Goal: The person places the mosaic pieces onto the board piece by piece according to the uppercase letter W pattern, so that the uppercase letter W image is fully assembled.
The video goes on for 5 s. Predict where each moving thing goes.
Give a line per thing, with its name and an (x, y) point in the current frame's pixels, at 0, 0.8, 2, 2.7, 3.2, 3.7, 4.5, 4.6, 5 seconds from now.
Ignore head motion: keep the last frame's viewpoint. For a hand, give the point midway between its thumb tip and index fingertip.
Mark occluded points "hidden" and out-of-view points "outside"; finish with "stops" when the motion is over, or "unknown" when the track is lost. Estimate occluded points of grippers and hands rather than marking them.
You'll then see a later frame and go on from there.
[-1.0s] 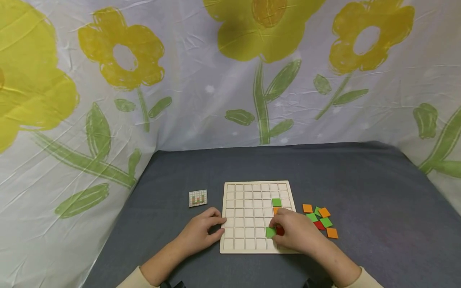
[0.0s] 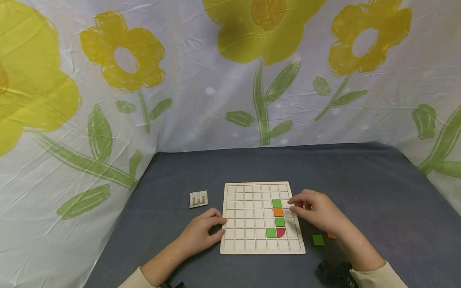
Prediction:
orange square tile: (324, 213) (324, 213) (315, 199) (290, 196) (265, 217) (259, 231) stops
right hand: (283, 206) (316, 211) (307, 201) (286, 198) (261, 216) (255, 230) (253, 231) stops

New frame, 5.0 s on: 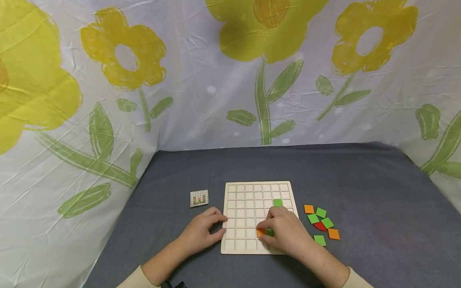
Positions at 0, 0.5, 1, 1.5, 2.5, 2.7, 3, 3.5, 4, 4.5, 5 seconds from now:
green square tile: (321, 212) (321, 212) (321, 212) (321, 212) (321, 206) (321, 204) (317, 195) (301, 191) (276, 205) (261, 218) (261, 221)
right hand: (253, 232) (260, 217) (284, 197) (305, 197) (313, 206) (313, 205) (310, 196) (295, 193) (271, 207) (257, 218) (256, 222)

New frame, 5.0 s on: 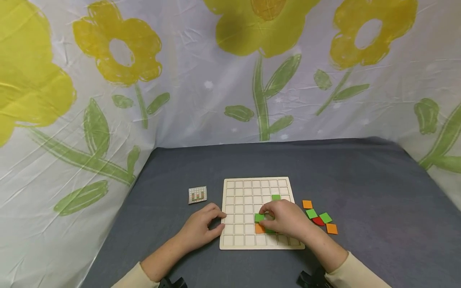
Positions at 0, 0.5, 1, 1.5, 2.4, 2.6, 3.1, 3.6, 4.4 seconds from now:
orange square tile: (308, 204) (308, 204) (308, 204) (308, 204) (306, 202) (305, 201) (306, 196) (298, 192) (285, 196)
right hand: (254, 218) (256, 216) (263, 205) (290, 186) (300, 202) (300, 201) (302, 198) (295, 194) (281, 198)

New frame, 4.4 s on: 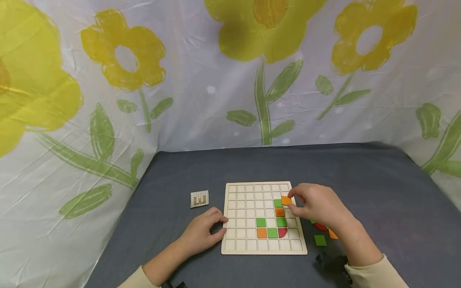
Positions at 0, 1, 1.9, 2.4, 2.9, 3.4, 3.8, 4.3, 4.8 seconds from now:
orange square tile: (287, 200) (266, 203) (260, 213) stops
right hand: (283, 202) (265, 204) (257, 214) (257, 212) (265, 205) (291, 204) (310, 208) (307, 215) (306, 218)

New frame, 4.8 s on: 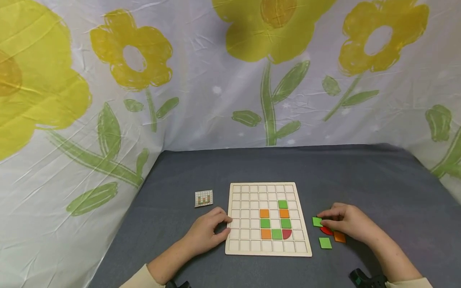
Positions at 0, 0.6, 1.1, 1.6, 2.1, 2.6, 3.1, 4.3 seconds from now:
green square tile: (318, 222) (317, 221) (318, 218) (318, 210) (293, 206) (269, 211) (257, 223) (256, 234)
right hand: (311, 219) (310, 221) (312, 220) (312, 212) (289, 209) (265, 214) (254, 224) (251, 233)

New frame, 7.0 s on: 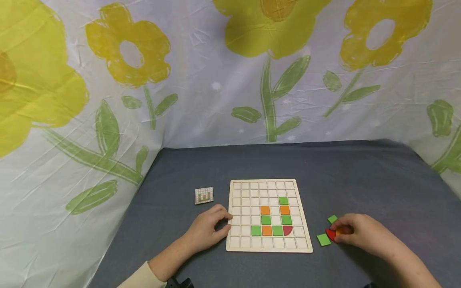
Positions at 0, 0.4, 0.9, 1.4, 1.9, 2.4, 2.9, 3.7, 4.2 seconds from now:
red quarter-circle tile: (331, 234) (329, 234) (329, 234) (323, 220) (286, 211) (263, 216) (251, 237) (255, 244) (246, 227)
right hand: (324, 234) (321, 234) (322, 235) (316, 222) (279, 213) (258, 217) (246, 225) (252, 244) (244, 227)

